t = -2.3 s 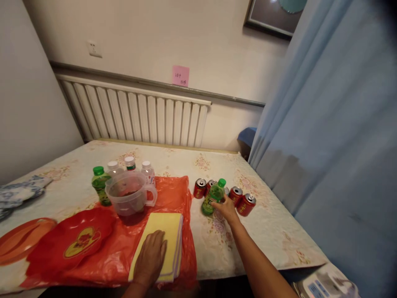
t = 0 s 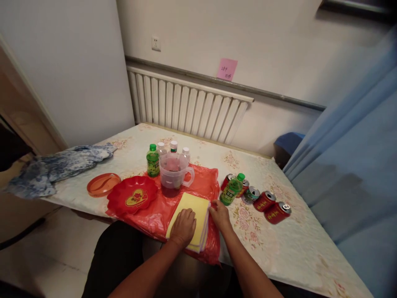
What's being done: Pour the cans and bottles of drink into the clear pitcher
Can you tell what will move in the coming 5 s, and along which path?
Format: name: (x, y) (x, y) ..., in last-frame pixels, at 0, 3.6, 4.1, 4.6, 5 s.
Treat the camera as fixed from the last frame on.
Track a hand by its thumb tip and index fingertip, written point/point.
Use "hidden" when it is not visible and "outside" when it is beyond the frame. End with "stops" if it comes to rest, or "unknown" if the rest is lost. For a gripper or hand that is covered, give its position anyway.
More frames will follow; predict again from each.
stack of folded cloths, yellow on top: (190, 220) (154, 282) outside (202, 264) (203, 244)
right hand: (211, 207)/(210, 203) (166, 270)/(178, 276) outside (226, 239)/(218, 237) (218, 217)/(216, 216)

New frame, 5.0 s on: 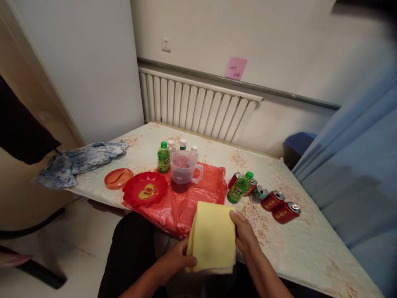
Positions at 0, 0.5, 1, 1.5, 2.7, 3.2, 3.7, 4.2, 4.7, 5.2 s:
stack of folded cloths, yellow on top: (213, 236) (205, 220) (200, 210) stops
left hand: (198, 263)/(203, 245) (190, 229)/(192, 225) (183, 214)/(186, 209) (186, 215)/(185, 211) (182, 211)/(182, 209) (182, 212)/(184, 208) (190, 216)/(193, 213) (190, 216)/(193, 214) (193, 212)/(196, 211) (200, 208)/(204, 198)
right hand: (227, 211)/(225, 211) (218, 199)/(216, 200) (211, 191)/(210, 191) (217, 217)/(216, 210) (212, 215)/(215, 209) (215, 214)/(218, 205) (205, 217)/(201, 213) (206, 217)/(202, 211) stops

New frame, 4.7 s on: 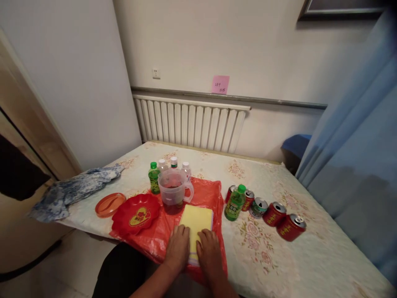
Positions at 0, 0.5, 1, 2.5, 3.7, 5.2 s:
left hand: (187, 237)/(190, 235) (195, 230)/(199, 219) (196, 230)/(200, 219) (180, 235)/(181, 235) (177, 234)/(176, 233) (177, 235)/(178, 232)
right hand: (201, 242)/(197, 235) (203, 241)/(199, 235) (204, 242)/(199, 235) (207, 243)/(206, 233) (211, 225)/(210, 220) (211, 227)/(211, 222)

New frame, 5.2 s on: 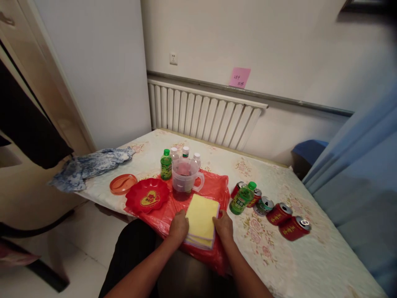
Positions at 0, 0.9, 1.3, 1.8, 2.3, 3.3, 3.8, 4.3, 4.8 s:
clear bottle with white and red label: (196, 164) (196, 164) (196, 164) (196, 164) (196, 164) (196, 164) (193, 166) (211, 170) (213, 216)
white bottle cap: (197, 156) (197, 156) (197, 156) (197, 156) (197, 156) (197, 156) (195, 158) (218, 160) (227, 200)
left hand: (184, 219)/(185, 217) (202, 214)/(204, 203) (202, 214)/(204, 202) (201, 215)/(203, 203) (199, 220)/(200, 208) (195, 222)/(200, 209) (195, 225)/(201, 213) (195, 223)/(199, 209) (209, 232)/(201, 205)
right hand: (216, 217)/(217, 212) (207, 215)/(206, 205) (207, 212)/(204, 202) (208, 214)/(204, 203) (209, 212)/(205, 202) (213, 178)/(209, 174) (197, 161)/(192, 155) (217, 163)/(214, 157) (227, 205)/(219, 199)

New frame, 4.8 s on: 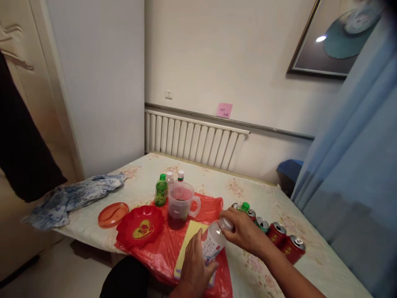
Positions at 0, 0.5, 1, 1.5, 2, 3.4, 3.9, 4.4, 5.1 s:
clear bottle with white and red label: (213, 243) (206, 279) (193, 289) (184, 283) (181, 283) (174, 281) (176, 280) (186, 278) (194, 278)
white bottle cap: (226, 223) (220, 256) (217, 239) (203, 242) stops
clear plastic pitcher: (180, 204) (180, 204) (180, 204) (180, 204) (180, 204) (180, 205) (191, 192) (223, 224) (249, 264)
left hand: (210, 262)/(200, 231) outside/(197, 265) outside/(188, 277) outside/(179, 274) outside/(176, 273) (175, 293)/(172, 266) outside/(173, 268) outside/(178, 269) outside/(186, 268)
right hand: (226, 227)/(219, 222) (219, 261)/(211, 248) (215, 241)/(214, 234) (204, 238)/(204, 234) (207, 245)/(204, 240) (196, 196)/(196, 204) (210, 183)/(211, 191) (242, 199)/(247, 215) (264, 230)/(276, 251)

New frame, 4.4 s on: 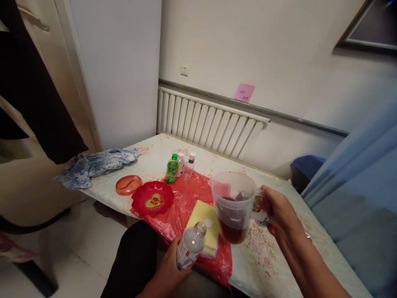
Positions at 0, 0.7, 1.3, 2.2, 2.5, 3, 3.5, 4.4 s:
clear bottle with white and red label: (191, 246) (199, 248) (202, 251) (206, 257) (206, 258) stops
clear plastic pitcher: (233, 207) (258, 246) (261, 253) (265, 256) stops
left hand: (186, 267)/(185, 238) (193, 271)/(193, 238) (192, 272)/(196, 240) (195, 276)/(201, 244) (196, 277)/(201, 245) stops
right hand: (259, 186)/(261, 201) (281, 219)/(289, 239) (275, 226)/(289, 245) (275, 232)/(292, 248) stops

